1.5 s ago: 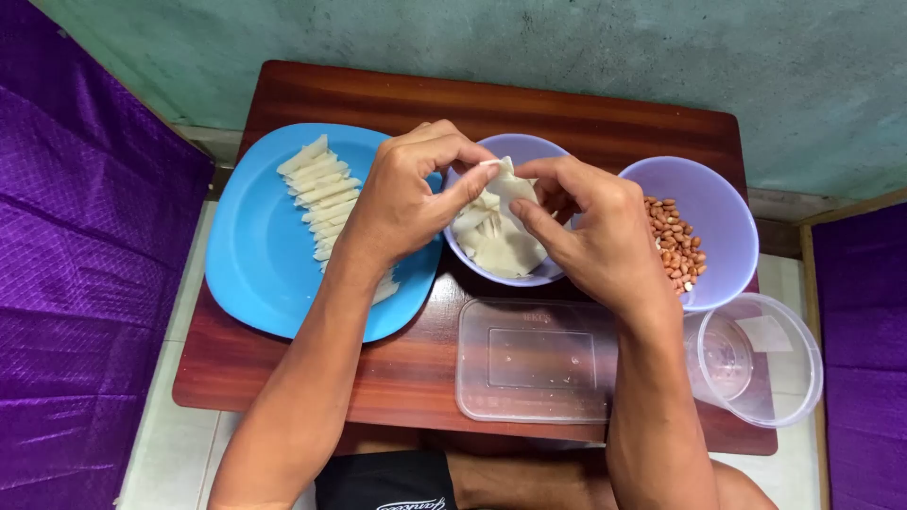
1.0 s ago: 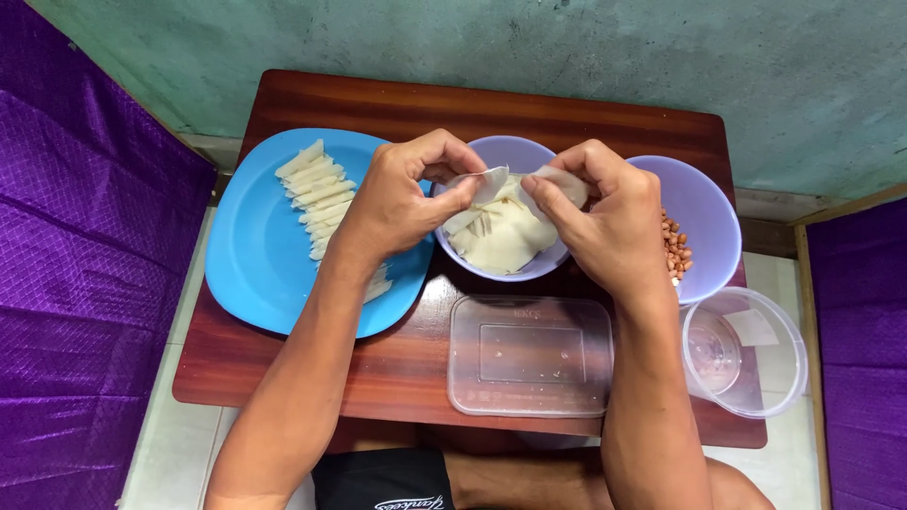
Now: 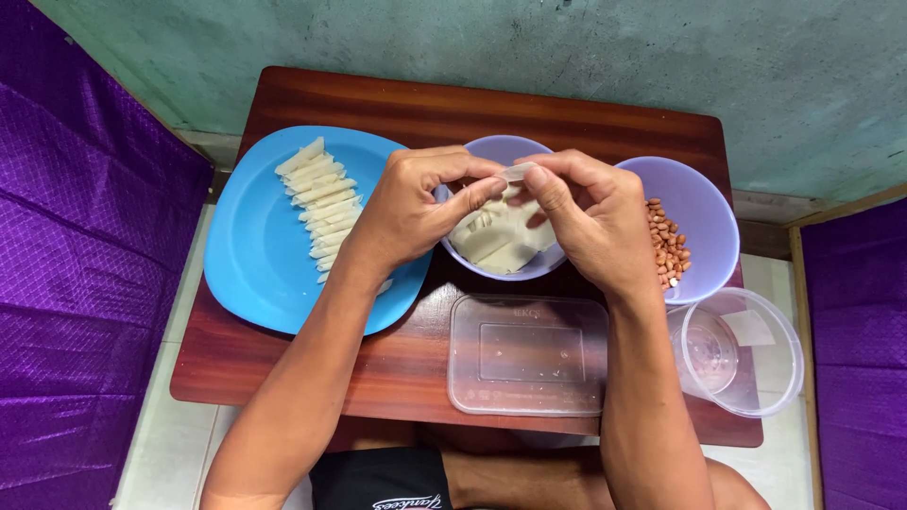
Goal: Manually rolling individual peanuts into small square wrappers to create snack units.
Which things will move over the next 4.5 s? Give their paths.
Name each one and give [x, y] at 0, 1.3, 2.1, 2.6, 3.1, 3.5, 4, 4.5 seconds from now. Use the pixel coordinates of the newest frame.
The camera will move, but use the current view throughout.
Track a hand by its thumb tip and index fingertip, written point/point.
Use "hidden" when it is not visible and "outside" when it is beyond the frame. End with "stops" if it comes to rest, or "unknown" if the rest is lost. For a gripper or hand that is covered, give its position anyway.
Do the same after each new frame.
small square white wrapper: [516, 174] [506, 193] [498, 204] [503, 198] [491, 201] stops
left hand: [501, 186]/[511, 184] [493, 174]/[483, 178] [495, 172]/[483, 193] [500, 172]/[508, 151] [485, 157]/[470, 206] [477, 151]/[459, 213] [484, 151]/[459, 208] [493, 157]/[477, 184]
right hand: [529, 167]/[516, 166] [522, 181]/[521, 171] [523, 177]/[517, 191] [524, 170]/[515, 192] [512, 180]/[501, 196] stops

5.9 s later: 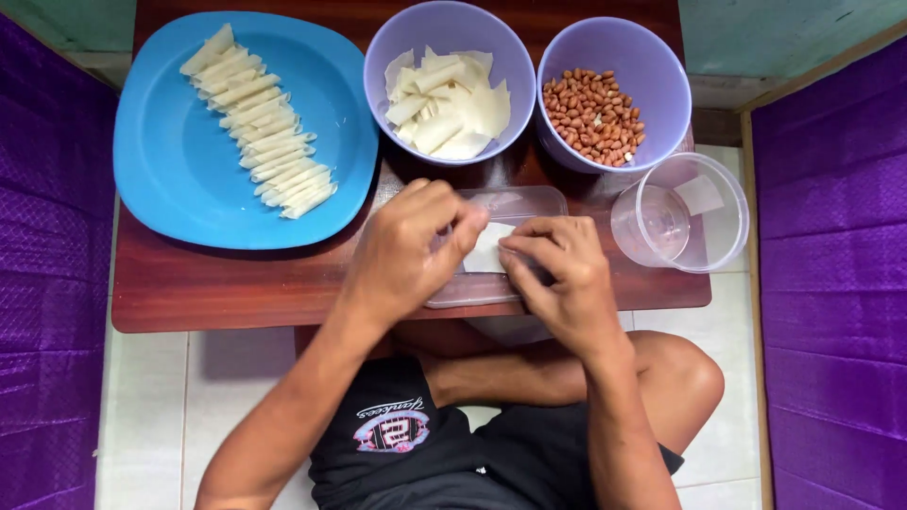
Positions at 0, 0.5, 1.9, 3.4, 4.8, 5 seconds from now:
small square white wrapper: [488, 246] [500, 233] [494, 247] stops
left hand: [485, 217]/[466, 235] [477, 244]/[473, 238] [447, 235]/[451, 235] [489, 168]/[490, 163] [489, 255]/[496, 247] [485, 285]/[488, 271]
right hand: [503, 253]/[502, 245] [512, 242]/[516, 243] [545, 218]/[538, 212] [601, 179]/[602, 181] [548, 247]/[542, 248] [516, 272]/[510, 268]

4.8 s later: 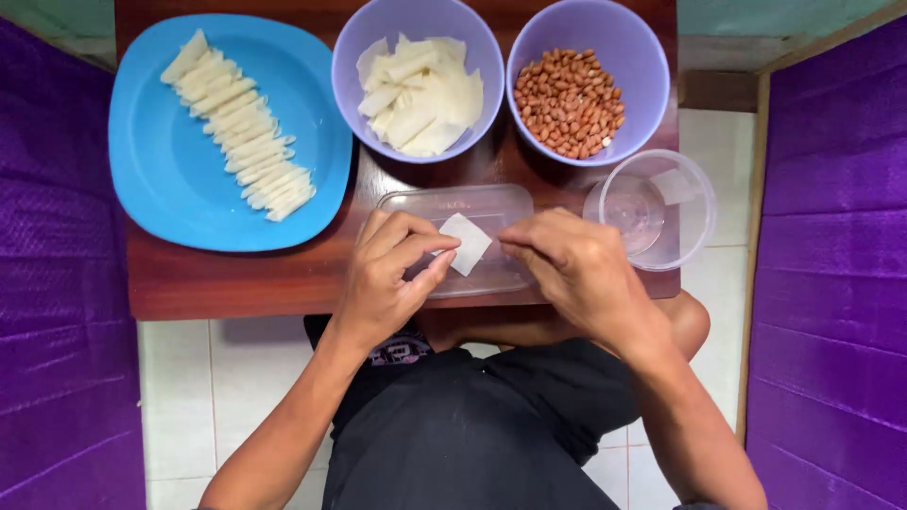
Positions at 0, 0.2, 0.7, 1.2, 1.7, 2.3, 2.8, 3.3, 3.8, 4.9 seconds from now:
left hand: [454, 250]/[460, 243] [456, 275]/[459, 262] [457, 269]/[457, 262] stops
right hand: [508, 244]/[502, 244] [483, 264]/[478, 260] [476, 265]/[470, 260] [475, 267]/[465, 266] [476, 268]/[467, 266] [476, 263]/[467, 256] [469, 256]/[468, 250] [471, 262]/[474, 252] [490, 271]/[494, 262] [472, 270]/[469, 267]

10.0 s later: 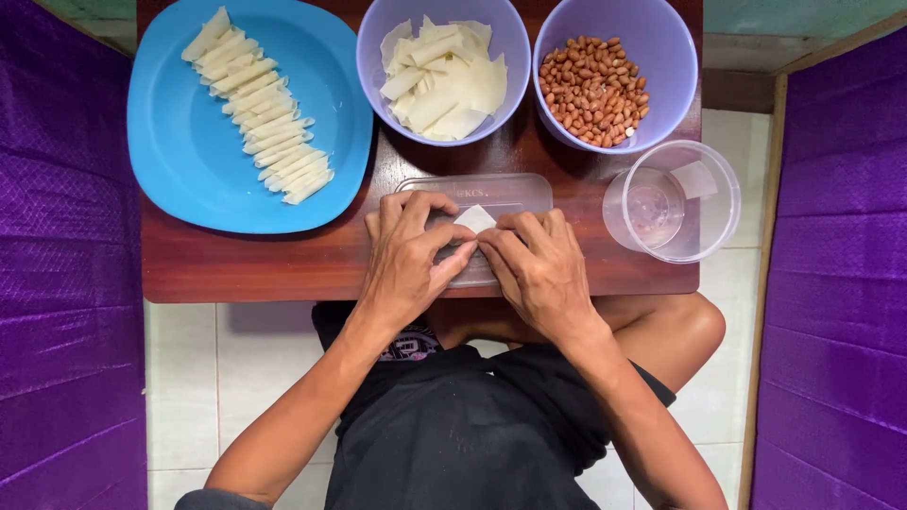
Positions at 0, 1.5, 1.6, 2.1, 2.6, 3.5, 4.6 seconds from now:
small square white wrapper: [476, 221] [477, 234] [474, 236] [471, 233] [494, 223] [506, 250] [517, 248]
left hand: [474, 247]/[469, 243] [473, 251]/[468, 248] [474, 250]/[471, 242] [467, 239]/[464, 235] [499, 256]/[488, 225] [514, 268]/[498, 240] [495, 220]/[494, 220]
right hand: [486, 238]/[483, 237] [485, 248]/[483, 246] [485, 245]/[482, 243] [484, 236]/[480, 236] [503, 238]/[494, 232] [506, 269]/[491, 269] [519, 252]/[500, 259]

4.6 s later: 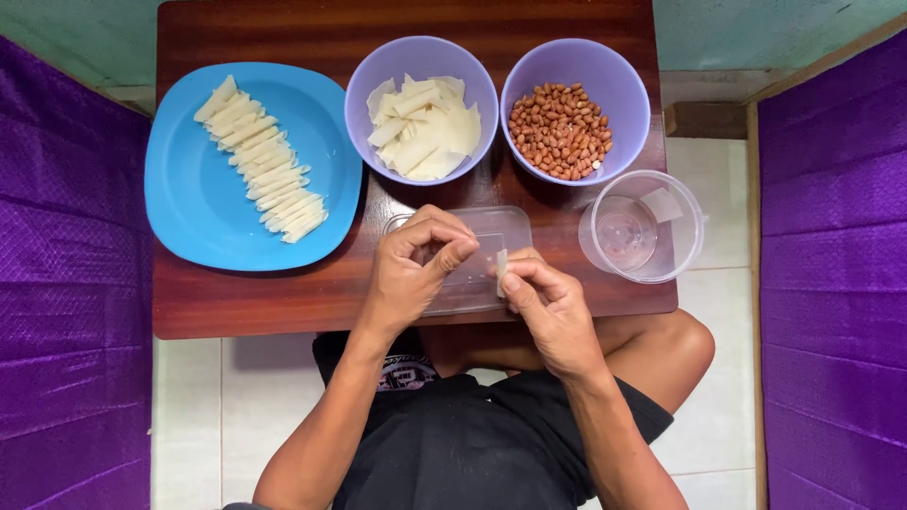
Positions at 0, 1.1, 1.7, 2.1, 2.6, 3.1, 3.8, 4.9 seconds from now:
small square white wrapper: [502, 272] [343, 269] [197, 145] [219, 136] [222, 136] [205, 131] [184, 137] [213, 137]
left hand: [479, 246]/[479, 246] [350, 292]/[349, 261] [186, 154]/[189, 151] [205, 142]/[205, 147] [214, 146]/[209, 145] [205, 142]/[199, 135] [199, 140]/[193, 138] [209, 152]/[204, 144]
right hand: [504, 276]/[487, 282] [356, 276]/[342, 277] [221, 139]/[212, 138] [244, 122]/[239, 127] [245, 121]/[241, 128] [221, 118]/[227, 123] [175, 118]/[192, 127] [232, 132]/[232, 136]

